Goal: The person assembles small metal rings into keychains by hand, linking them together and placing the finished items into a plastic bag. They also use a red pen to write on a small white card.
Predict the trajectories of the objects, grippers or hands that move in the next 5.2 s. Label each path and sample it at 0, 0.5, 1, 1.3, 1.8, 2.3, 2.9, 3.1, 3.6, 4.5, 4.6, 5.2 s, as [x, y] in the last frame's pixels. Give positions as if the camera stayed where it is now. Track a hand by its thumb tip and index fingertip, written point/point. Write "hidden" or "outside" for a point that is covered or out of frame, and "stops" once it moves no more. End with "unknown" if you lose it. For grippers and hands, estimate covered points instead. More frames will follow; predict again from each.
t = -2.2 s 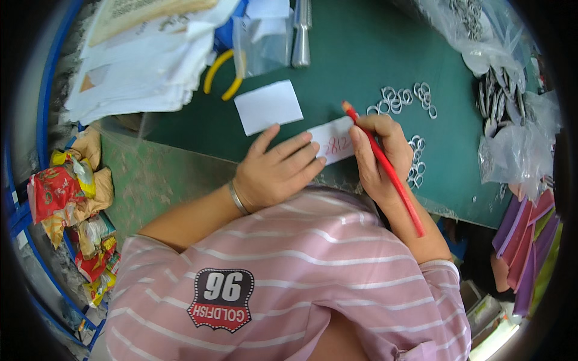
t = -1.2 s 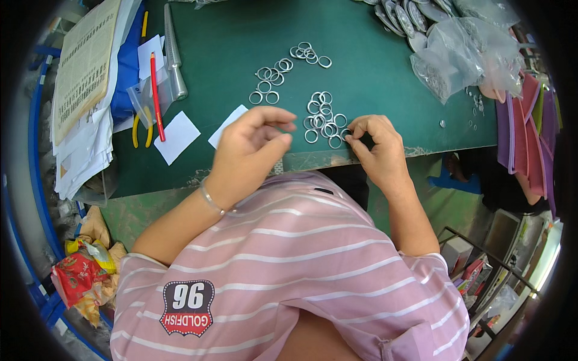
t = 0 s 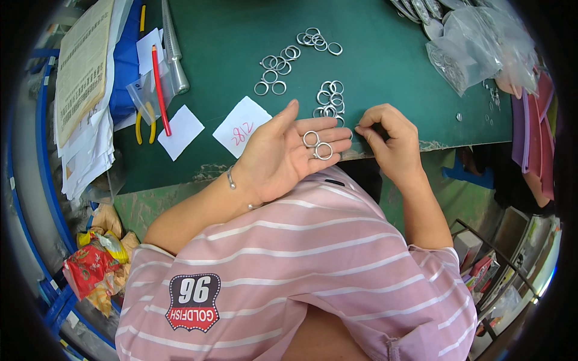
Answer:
bunch of metal rings: [317, 145] [290, 135] [305, 159] [304, 155] [301, 144] [304, 139] [304, 105] [304, 93] [299, 112] [302, 105] [300, 106] [304, 112]
left hand: [291, 99]/[335, 123] [286, 114]/[310, 119] [299, 131]/[322, 145] [300, 128]/[324, 138] [305, 119]/[320, 127] [314, 114]/[325, 123] [322, 95]/[315, 89] [327, 91]/[322, 98] [315, 84]/[320, 97] [302, 73]/[322, 86] [303, 76]/[318, 87] [315, 83]/[320, 94]
right hand: [363, 127]/[368, 124] [347, 139]/[357, 133] [333, 139]/[334, 136] [337, 128]/[335, 117] [332, 128]/[325, 120] [345, 111]/[346, 103] [343, 102]/[348, 93] [347, 97]/[353, 94] [347, 88]/[350, 79] [338, 82]/[335, 75] [337, 84]/[333, 76] [336, 95]/[334, 86]

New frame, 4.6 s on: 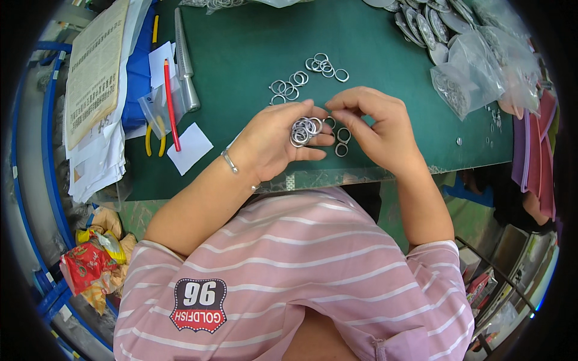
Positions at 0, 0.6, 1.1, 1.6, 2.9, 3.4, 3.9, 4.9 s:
bunch of metal rings: [305, 131] [309, 137] [301, 146] [295, 154] [314, 132] [314, 133] [314, 135] [319, 136]
silver metal ring: [341, 75] [341, 75] [341, 75] [341, 75] [327, 72] hidden hidden hidden
left hand: [310, 102]/[323, 112] [321, 110]/[326, 120] [321, 121]/[322, 128] [313, 130]/[318, 138] [312, 106]/[330, 116] [311, 104]/[329, 116] [313, 108]/[329, 118] [312, 102]/[337, 117]
right hand: [342, 111]/[339, 103] [340, 122]/[339, 113] [358, 132]/[358, 128] [344, 152]/[351, 146] [334, 80]/[332, 71] [329, 89]/[323, 79] [341, 71]/[340, 66] [327, 62]/[325, 54]

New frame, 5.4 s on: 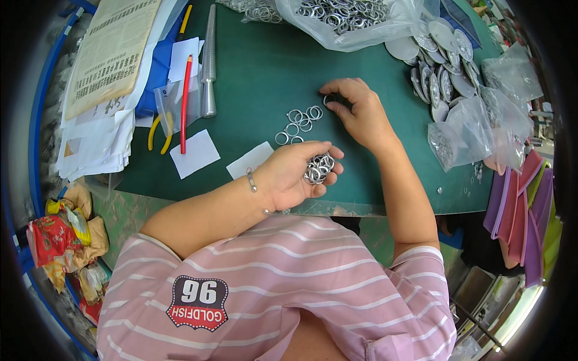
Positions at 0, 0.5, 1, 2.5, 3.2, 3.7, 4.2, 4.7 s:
bunch of metal rings: [319, 168] [317, 169] [316, 177] [304, 177] [314, 191] [311, 190] [311, 189] [315, 191]
silver metal ring: [328, 100] [333, 142] hidden hidden hidden hidden hidden hidden
silver metal ring: hidden hidden hidden [300, 116] [306, 127] [323, 129] [327, 133] hidden
left hand: [322, 140]/[336, 155] [323, 141]/[337, 157] [321, 148]/[333, 166] [306, 142]/[324, 161] [320, 165]/[332, 179] [318, 163]/[329, 178] [317, 162]/[329, 178] [321, 165]/[332, 179]
right hand: [332, 101]/[326, 90] [341, 127]/[336, 120] [327, 115]/[326, 107] [314, 135]/[310, 128] [314, 126]/[311, 118] [324, 128]/[325, 121] [325, 131]/[326, 124] [314, 140]/[308, 136]

